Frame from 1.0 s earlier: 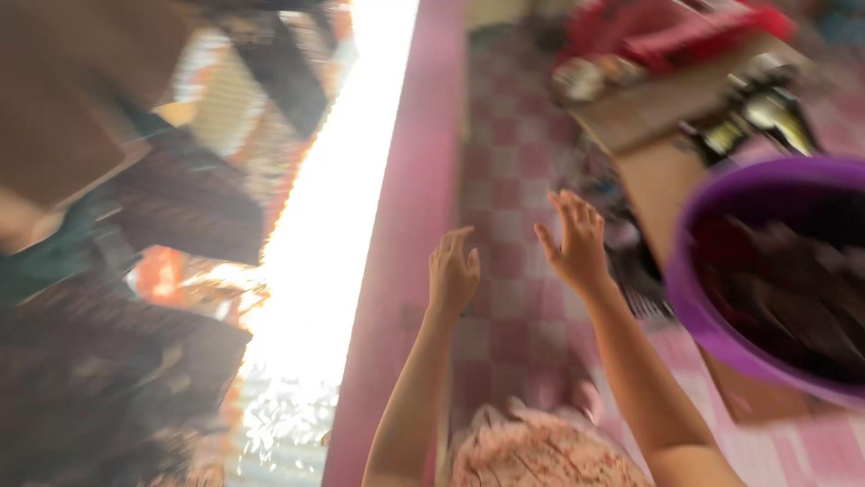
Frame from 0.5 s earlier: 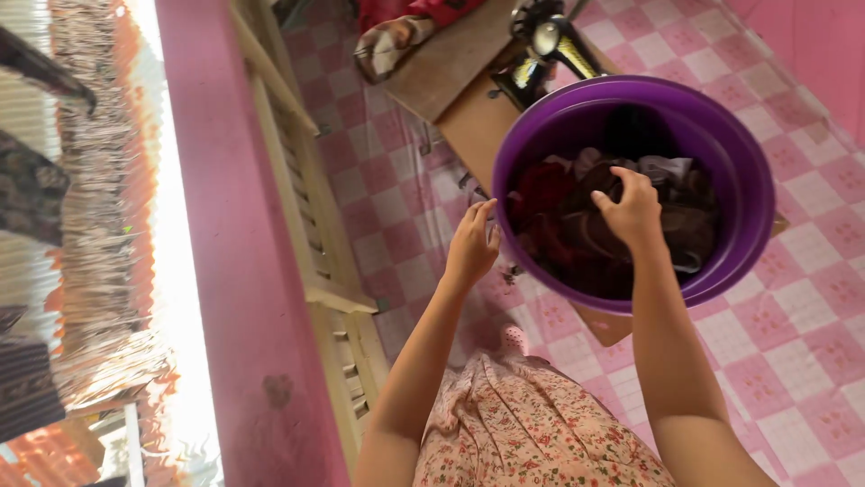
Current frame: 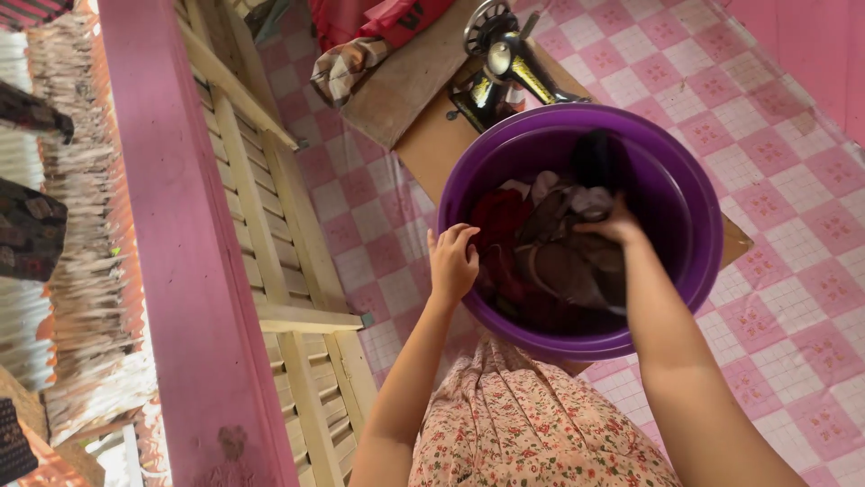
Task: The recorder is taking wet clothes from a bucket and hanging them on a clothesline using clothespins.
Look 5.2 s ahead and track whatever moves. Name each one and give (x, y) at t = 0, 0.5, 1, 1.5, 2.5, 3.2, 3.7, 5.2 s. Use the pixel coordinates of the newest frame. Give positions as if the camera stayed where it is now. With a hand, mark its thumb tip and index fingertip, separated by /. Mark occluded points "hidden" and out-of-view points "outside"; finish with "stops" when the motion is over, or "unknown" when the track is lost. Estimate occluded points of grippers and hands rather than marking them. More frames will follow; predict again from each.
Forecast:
maroon underwear: hidden hidden hidden (576, 194) (527, 246) (574, 205) (555, 286) (555, 286)
black underwear: (595, 160) (502, 199) (519, 191) (519, 191) (519, 191) (524, 203) (526, 208) (582, 205)
small white garment: (589, 202) (531, 245) (547, 243) stops
left hand: (470, 246)/(474, 228) (459, 252)/(469, 227) (456, 249)/(466, 229) (459, 243)/(468, 224) (499, 238)/(503, 216) (479, 210)/(480, 199) (505, 232)/(492, 231) (487, 197)/(485, 191)
right hand: (578, 226)/(610, 192) (553, 258)/(534, 238) (576, 238)/(572, 228) (584, 197)/(566, 179) (538, 219)/(538, 212) (663, 176)/(669, 180) (549, 217)/(550, 197) (644, 170)/(627, 160)

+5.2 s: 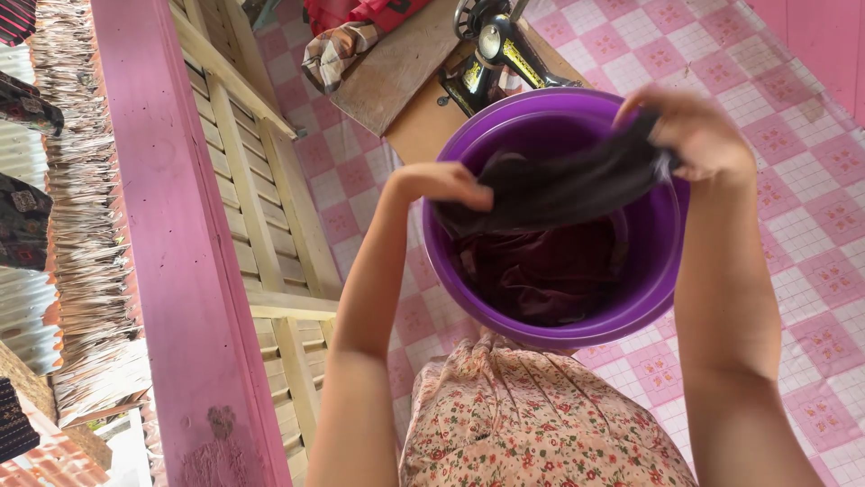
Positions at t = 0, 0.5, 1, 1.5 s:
black underwear: (568, 187) (532, 189) (564, 151) (584, 154)
left hand: (473, 180)/(472, 174) (458, 213)/(443, 200) (443, 123)/(448, 127) (456, 147)/(454, 143)
right hand: (631, 150)/(613, 141) (589, 189)/(596, 177) (679, 105)/(676, 98) (705, 85)/(742, 74)

